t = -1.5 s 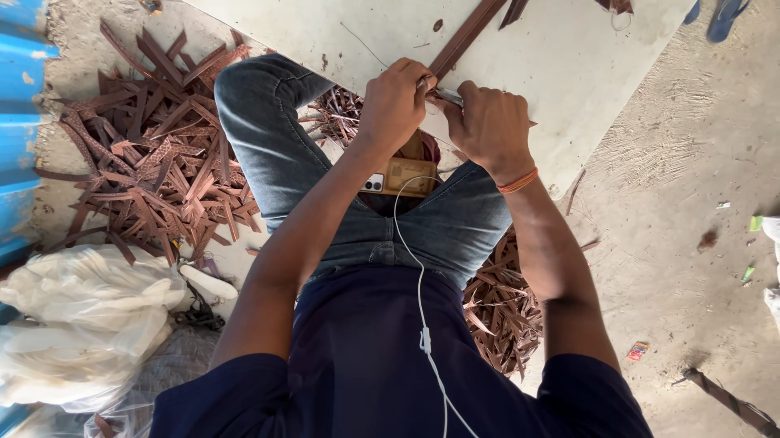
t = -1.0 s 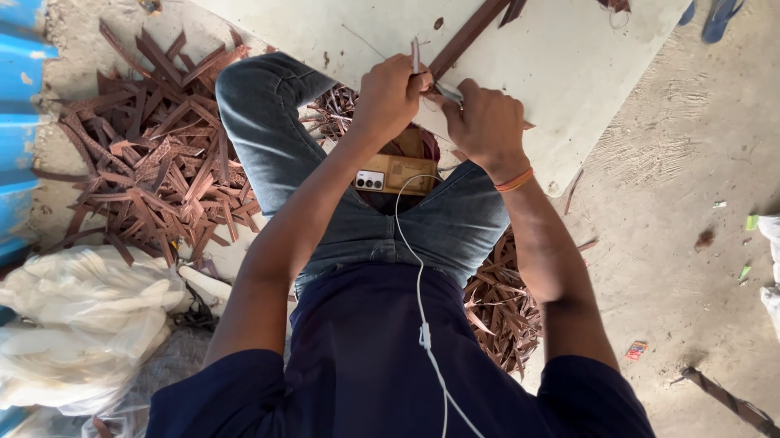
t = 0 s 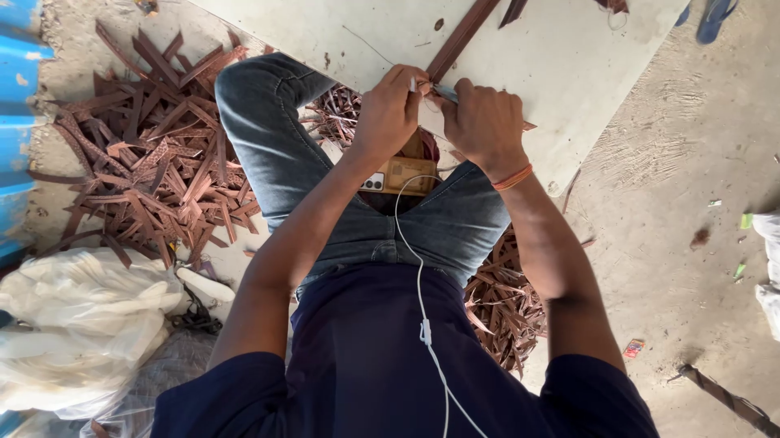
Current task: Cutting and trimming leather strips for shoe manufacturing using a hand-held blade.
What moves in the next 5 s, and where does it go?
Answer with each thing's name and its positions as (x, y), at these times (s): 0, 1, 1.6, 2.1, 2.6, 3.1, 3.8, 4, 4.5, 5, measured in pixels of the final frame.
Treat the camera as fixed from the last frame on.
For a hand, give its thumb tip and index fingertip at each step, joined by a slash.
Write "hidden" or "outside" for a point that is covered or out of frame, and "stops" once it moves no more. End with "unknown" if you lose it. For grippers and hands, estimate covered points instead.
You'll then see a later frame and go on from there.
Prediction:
small metal thread snips: (446, 92) (446, 95) (439, 92) (439, 89) (441, 94) (435, 88) (432, 87) (435, 84) (473, 111) (516, 125)
V-shaped brown leather strap: (433, 77) (433, 80) (430, 78) (426, 78) (428, 77) (429, 77) (427, 77) (427, 72) (450, 103) hidden
thin brown leather strip: (413, 85) (393, 63) (414, 75) (402, 74) (390, 75) (386, 81) (402, 93) (384, 85) (269, 92) hidden
left hand: (422, 88)/(420, 87) (419, 78)/(422, 82) (416, 79)/(410, 80) (408, 79)/(409, 81) (403, 76)/(408, 81) (397, 78)/(405, 80) (402, 90)/(403, 88) (386, 82)/(396, 76) (266, 94)/(281, 91) (378, 145)/(378, 143)
right hand: (436, 96)/(466, 113) (437, 98)/(461, 112) (430, 96)/(456, 107) (431, 91)/(457, 104) (430, 95)/(457, 101) (426, 91)/(450, 107) (422, 88)/(446, 101) (424, 90)/(448, 98) (451, 114)/(468, 109) (439, 118)/(436, 97)

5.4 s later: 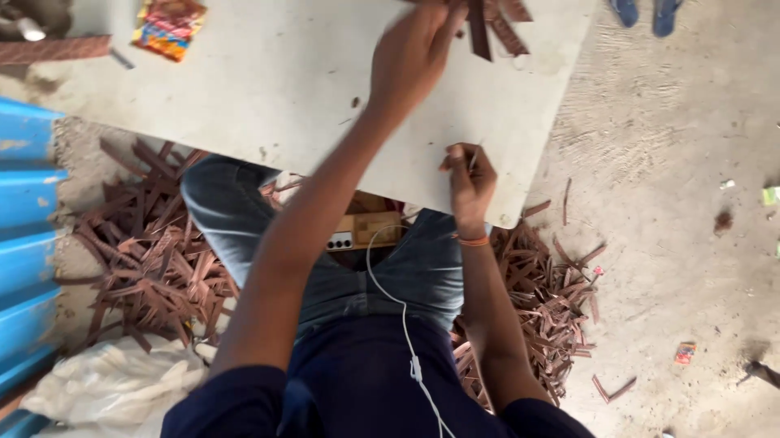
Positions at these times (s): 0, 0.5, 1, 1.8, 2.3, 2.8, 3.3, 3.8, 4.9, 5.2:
small metal thread snips: (472, 164) (488, 151) (398, 133) (403, 164) (406, 181) (417, 112) (376, 138) (377, 146) stops
V-shaped brown leather strap: hidden (433, 87) (374, 119) (352, 129) (346, 132) (350, 132) (344, 131) (349, 131) stops
thin brown leather strip: hidden hidden (375, 123) (369, 128) (360, 130) (362, 130) (352, 141) (342, 152) (342, 148) (336, 153)
curved dark brown leather strap: (434, 38) (441, 14) (373, 74) stops
left hand: (455, 29)/(441, 42) (425, 110)/(422, 93) (332, 156)/(351, 151) (368, 138)/(362, 128) (343, 135)/(343, 130) (362, 142)/(351, 132) (355, 149)/(350, 135) (348, 133)/(347, 133) (352, 133)/(351, 133) (345, 136)/(347, 133)
right hand: (459, 146)/(450, 150) (467, 143)/(456, 139) (401, 128)/(380, 108) (401, 171)/(383, 156) (414, 175)/(391, 158) (398, 108)/(410, 97) (343, 147)/(352, 149) (365, 151)/(384, 148) (372, 147)/(389, 154) (369, 149)/(386, 148)

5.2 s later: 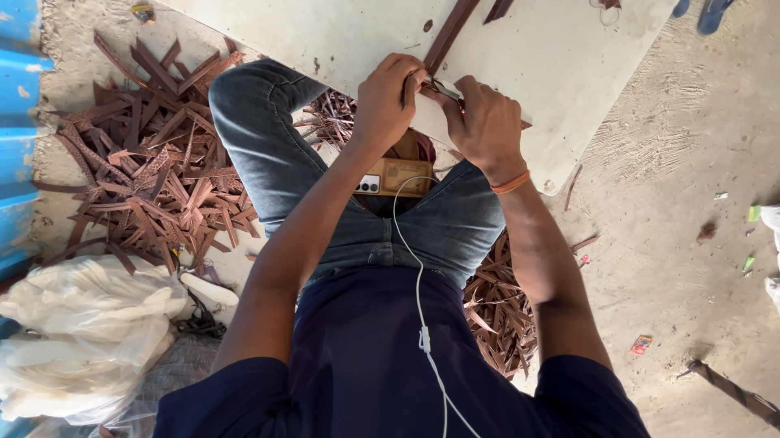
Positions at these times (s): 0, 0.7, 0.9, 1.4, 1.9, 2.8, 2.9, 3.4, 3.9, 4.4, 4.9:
small metal thread snips: (448, 94) (448, 92) (448, 94) (441, 92) (440, 88) (441, 93) (439, 92) (437, 88) (434, 85) (434, 92) (434, 93)
thin brown leather strip: (403, 92) (409, 111) (408, 104) (395, 91) (402, 105) (409, 110) (410, 110) (396, 101) (405, 111) (388, 97) (388, 94)
left hand: (419, 75)/(421, 72) (422, 86)/(418, 86) (419, 79)/(416, 81) (409, 71)/(411, 79) (413, 84)/(413, 81) (415, 87)/(410, 81) (416, 88)/(411, 82) (402, 76)/(402, 79) (407, 86)/(405, 83) (397, 74)/(402, 74) (399, 76)/(401, 77)

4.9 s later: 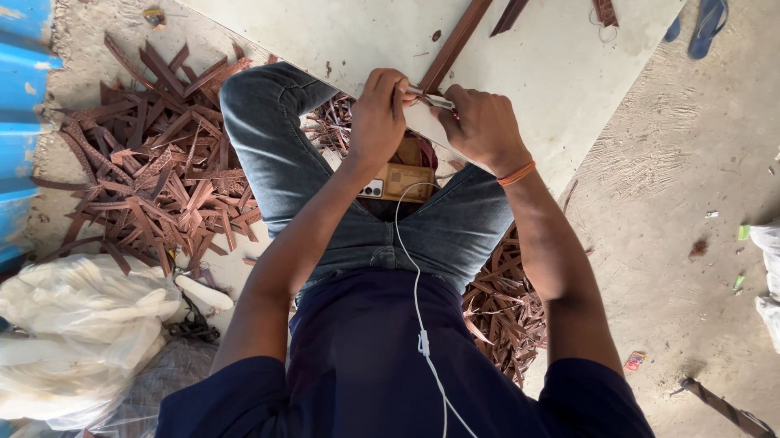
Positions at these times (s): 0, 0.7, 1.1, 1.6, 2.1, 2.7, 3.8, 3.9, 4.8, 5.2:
small metal thread snips: (439, 101) (436, 94) (438, 96) (434, 95) (431, 101) (459, 140) hidden hidden (435, 132) (447, 145)
V-shaped brown leather strap: (427, 88) (426, 85) (429, 85) (424, 86) (425, 93) (410, 129) (233, 174) hidden hidden hidden
thin brown leather strip: (394, 101) (397, 103) (402, 109) (389, 100) (397, 99) (385, 123) hidden hidden hidden hidden
left hand: (405, 84)/(407, 84) (405, 88)/(402, 90) (408, 101)/(406, 92) (394, 93)/(401, 94) (392, 89)/(401, 95) (362, 115)/(376, 116) (319, 166)/(318, 148) (323, 171)/(313, 155) (350, 180)/(351, 178) outside
right hand: (435, 105)/(453, 110) (434, 100)/(453, 102) (433, 98)/(452, 101) (432, 99)/(447, 102) (427, 106)/(444, 111) (440, 136)/(447, 130) (280, 196)/(266, 167) (306, 174)/(291, 150) (421, 128)/(413, 131) (429, 136)/(423, 137)

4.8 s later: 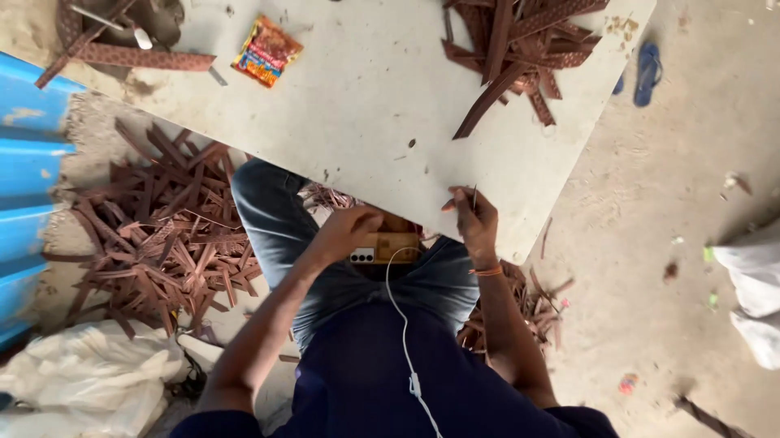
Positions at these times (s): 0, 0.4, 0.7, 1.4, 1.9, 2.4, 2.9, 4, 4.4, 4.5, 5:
small metal thread snips: (473, 200) (478, 215) (481, 210) (520, 202) (499, 200) (517, 153) (484, 152) (482, 141) (478, 138) (475, 136) (482, 139)
V-shaped brown leather strap: hidden (524, 35) (577, 15) (440, 122) (424, 132) (461, 132) (466, 125) (473, 123) stops
thin brown leather strip: hidden hidden hidden (448, 128) (418, 132) (470, 135) (456, 138) (456, 130) (464, 126) (464, 123) (456, 121)
curved dark brown leather strap: (487, 97) (487, 97) (487, 97) (575, 84) (572, 95) stops
left hand: (380, 214)/(380, 210) outside (558, 3)/(540, 7) (445, 128)/(435, 138) (425, 135)/(434, 152) (463, 139)/(465, 125) (458, 148)/(466, 130) (461, 126)/(469, 121) (462, 128)/(468, 121) (461, 126)/(466, 119) (466, 120)/(466, 122)
right hand: (462, 192)/(453, 190) (466, 201)/(460, 199) (470, 197)/(465, 195) (510, 184)/(508, 180) (489, 184)/(495, 177) (505, 152)/(519, 139) (465, 150)/(464, 150) (475, 141)/(490, 154) (473, 138)/(486, 154) (475, 137)/(484, 153) (476, 141)/(491, 152)

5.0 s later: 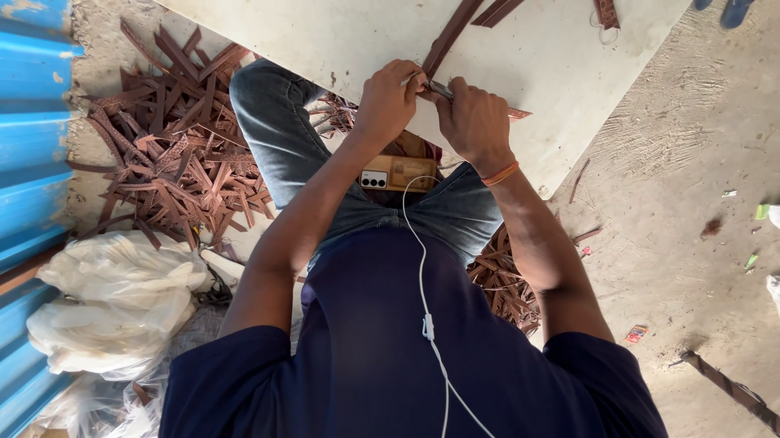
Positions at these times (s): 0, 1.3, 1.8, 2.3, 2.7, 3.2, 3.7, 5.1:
small metal thread snips: (441, 89) (439, 96) (443, 102) (436, 98) (439, 93) (435, 95) (438, 98) (458, 124)
V-shaped brown leather strap: (427, 75) (423, 88) (421, 89) (422, 88) (423, 87) (420, 87) (422, 87) (423, 105)
thin brown leather strip: (408, 80) (396, 100) (399, 107) (391, 96) (394, 103) (402, 114) (394, 101) (284, 123)
left hand: (419, 75)/(419, 78) (418, 116)/(422, 100) (409, 93)/(410, 84) (408, 81)/(415, 84) (408, 85)/(414, 86) (410, 103)/(416, 94) (404, 85)/(407, 80) (278, 114)/(294, 109)
right hand: (435, 94)/(455, 99) (433, 99)/(457, 107) (441, 105)/(458, 109) (436, 99)/(452, 108) (437, 98)/(453, 105) (433, 97)/(450, 106) (432, 100)/(451, 108) (434, 126)/(453, 111)

